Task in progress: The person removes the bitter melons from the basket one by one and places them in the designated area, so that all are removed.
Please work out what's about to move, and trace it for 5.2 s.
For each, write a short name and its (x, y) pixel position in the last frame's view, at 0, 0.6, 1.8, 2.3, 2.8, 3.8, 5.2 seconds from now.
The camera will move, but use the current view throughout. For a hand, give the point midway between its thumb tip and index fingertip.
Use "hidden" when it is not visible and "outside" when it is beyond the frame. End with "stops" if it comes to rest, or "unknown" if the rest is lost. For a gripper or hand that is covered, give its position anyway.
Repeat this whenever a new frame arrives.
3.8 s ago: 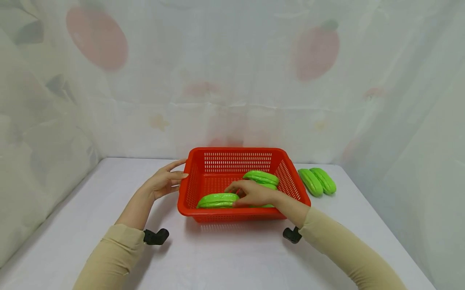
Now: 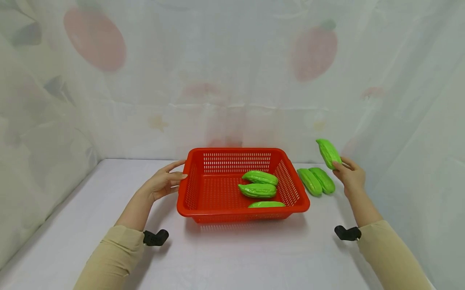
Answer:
green bitter melon: (329, 154) (340, 168) (335, 178) (334, 178) (334, 178) (335, 178) hidden
right hand: (333, 158) (344, 173) (340, 182) (340, 182) (341, 182) (342, 165) (286, 124)

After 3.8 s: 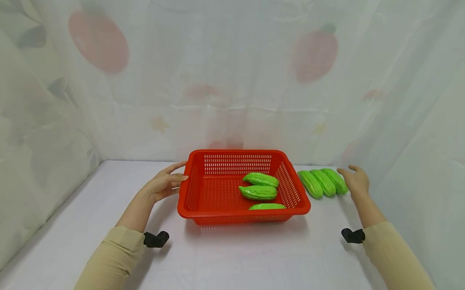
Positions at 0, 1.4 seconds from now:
right hand: (343, 167) (287, 126)

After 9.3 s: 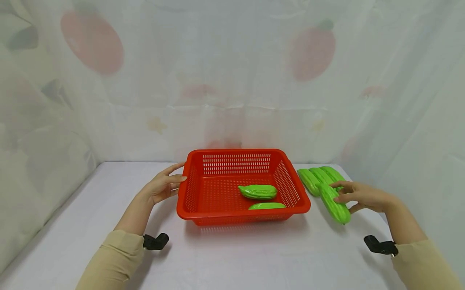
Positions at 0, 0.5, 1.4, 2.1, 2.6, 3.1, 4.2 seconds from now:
green bitter melon: (334, 203) (336, 213) (334, 216) (330, 217) stops
right hand: (329, 193) (330, 204) (329, 207) (331, 206) (332, 192) (318, 169) (274, 151)

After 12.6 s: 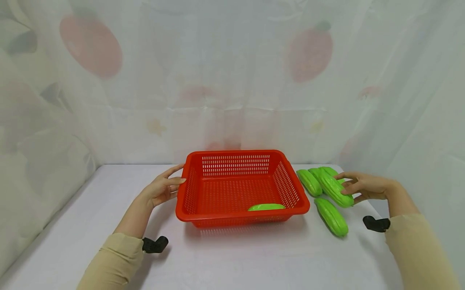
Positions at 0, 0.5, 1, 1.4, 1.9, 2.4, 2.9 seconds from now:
green bitter melon: (336, 188) (345, 200) (348, 208) (349, 211) stops
right hand: (335, 185) (344, 197) (347, 205) (348, 208) stops

